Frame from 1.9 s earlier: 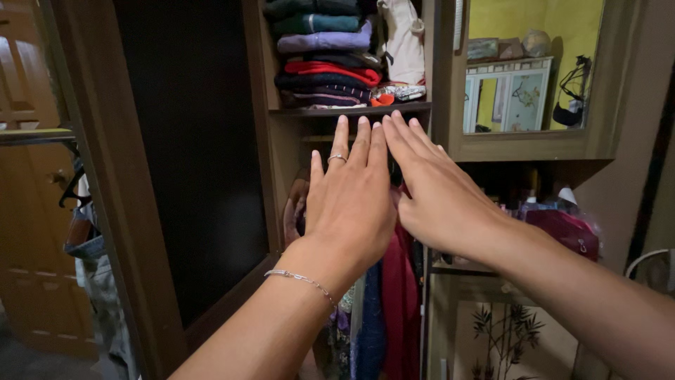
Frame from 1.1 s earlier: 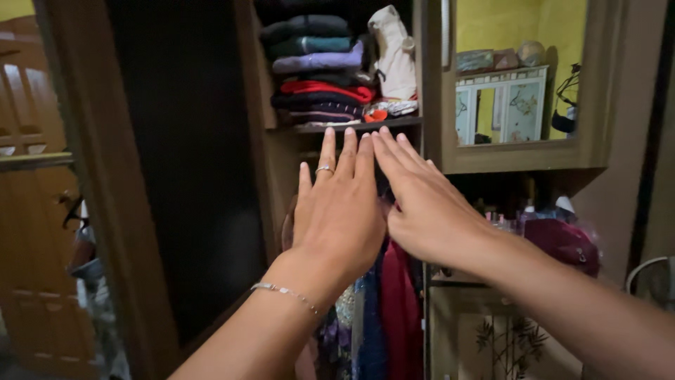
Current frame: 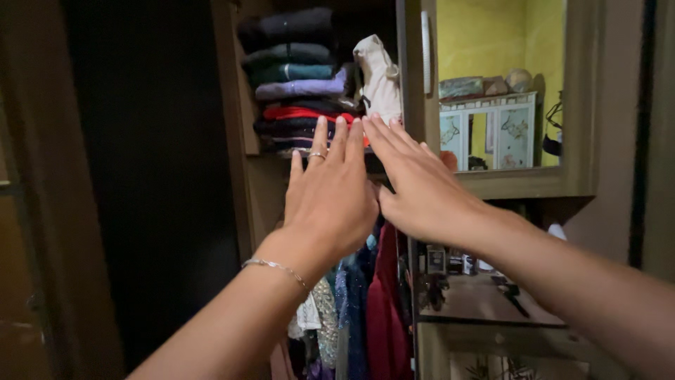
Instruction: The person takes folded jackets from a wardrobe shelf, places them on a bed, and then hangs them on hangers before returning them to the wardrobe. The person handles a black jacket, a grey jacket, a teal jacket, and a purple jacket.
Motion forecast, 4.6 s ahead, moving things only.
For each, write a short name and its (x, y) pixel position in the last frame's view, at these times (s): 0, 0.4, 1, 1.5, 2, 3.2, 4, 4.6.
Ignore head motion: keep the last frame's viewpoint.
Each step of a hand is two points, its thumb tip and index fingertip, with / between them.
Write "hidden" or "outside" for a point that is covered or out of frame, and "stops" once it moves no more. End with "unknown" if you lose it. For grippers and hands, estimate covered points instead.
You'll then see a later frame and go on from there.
black zip jacket: (287, 26) (287, 26) (287, 26) (287, 26) (280, 23) (288, 32) (294, 44) (294, 56)
left hand: (365, 183)/(351, 122) (337, 165)/(321, 114) (310, 109)/(300, 69) (289, 63)/(283, 42) (275, 41)/(272, 11) (266, 41)/(267, 25) (267, 26)/(261, 41) (281, 56)/(281, 79)
right hand: (371, 184)/(370, 117) (343, 165)/(337, 109) (332, 93)/(336, 51) (332, 64)/(339, 27) (331, 72)/(340, 44) (306, 64)/(311, 44) (346, 34)/(341, 40) (345, 61)/(341, 66)

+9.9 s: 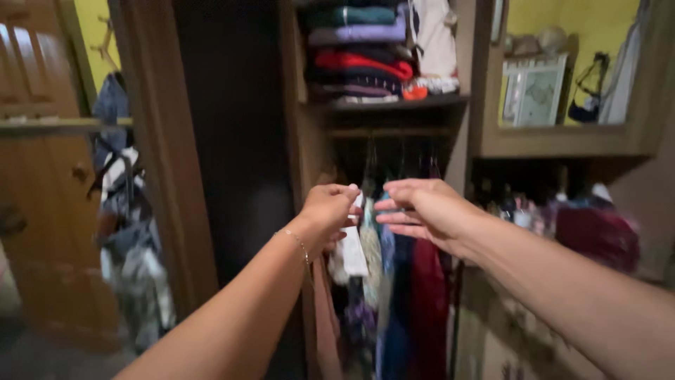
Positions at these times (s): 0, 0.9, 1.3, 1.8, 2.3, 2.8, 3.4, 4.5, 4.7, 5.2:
grey zip jacket: hidden (366, 4) (366, 4) (366, 4) (382, 5) (388, 2) (392, 8) (384, 25) (386, 31) (399, 69)
left hand: (357, 191)/(360, 198) (347, 76)/(355, 81) (358, 49)/(353, 43) (366, 35)/(355, 10) (352, 23)/outside outside/(339, 10) outside (354, 35)/(352, 38) (359, 53)/(364, 53) (375, 58)/(375, 70)
right hand: (395, 191)/(385, 187) (391, 66)/(386, 64) (397, 35)/(394, 30) (401, 32)/(409, 13) (406, 31)/(413, 16) (403, 42)/(401, 14) (400, 47)/(414, 28) outside/(408, 1) (418, 6)/(409, 12) (421, 45)/(416, 49)

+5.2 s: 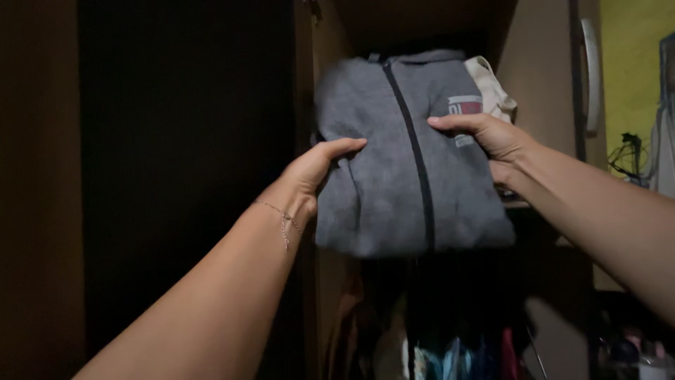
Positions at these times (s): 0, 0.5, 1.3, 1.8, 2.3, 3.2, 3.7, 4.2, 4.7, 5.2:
grey zip jacket: (406, 156) (391, 222) (436, 366) hidden hidden hidden hidden hidden hidden hidden
left hand: (365, 140)/(367, 157) (352, 203)/(347, 207) (353, 313)/(314, 275) unknown
right hand: (433, 123)/(423, 129) (426, 196)/(409, 193) (454, 292)/(425, 282) outside unknown

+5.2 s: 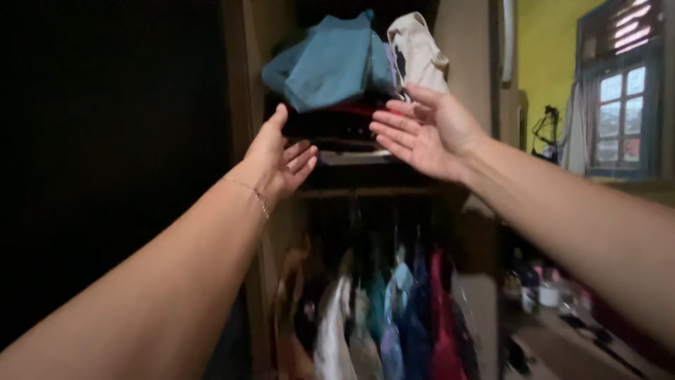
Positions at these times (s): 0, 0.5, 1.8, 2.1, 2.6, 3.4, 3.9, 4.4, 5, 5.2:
teal jacket: (329, 63) (363, 47) (355, 241) hidden hidden hidden hidden hidden hidden hidden
left hand: (282, 106)/(285, 135) (319, 54)/(332, 67) (296, 182)/(307, 205) (251, 357)/(280, 370) unknown
right hand: (410, 85)/(385, 103) (434, 43)/(420, 62) (392, 204)/(366, 204) (383, 357)/(348, 357) unknown

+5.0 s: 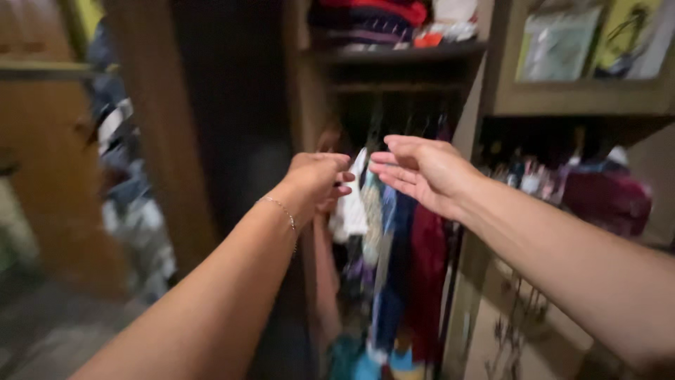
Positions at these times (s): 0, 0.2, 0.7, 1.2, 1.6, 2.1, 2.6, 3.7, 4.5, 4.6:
purple jacket: hidden outside outside outside outside (364, 88) (358, 199) hidden hidden hidden
left hand: (344, 161)/(349, 162) (348, 123)/(353, 120) (368, 50)/(357, 31) (389, 37)/(384, 4) (401, 44)/(381, 24) (333, 57)/(342, 66) (265, 129)/(303, 141) unknown
right hand: (396, 146)/(387, 139) (404, 103)/(394, 98) (432, 13)/(426, 14) outside/(427, 4) (444, 12)/(442, 2) (401, 60)/(390, 74) (379, 164)/(374, 156) unknown

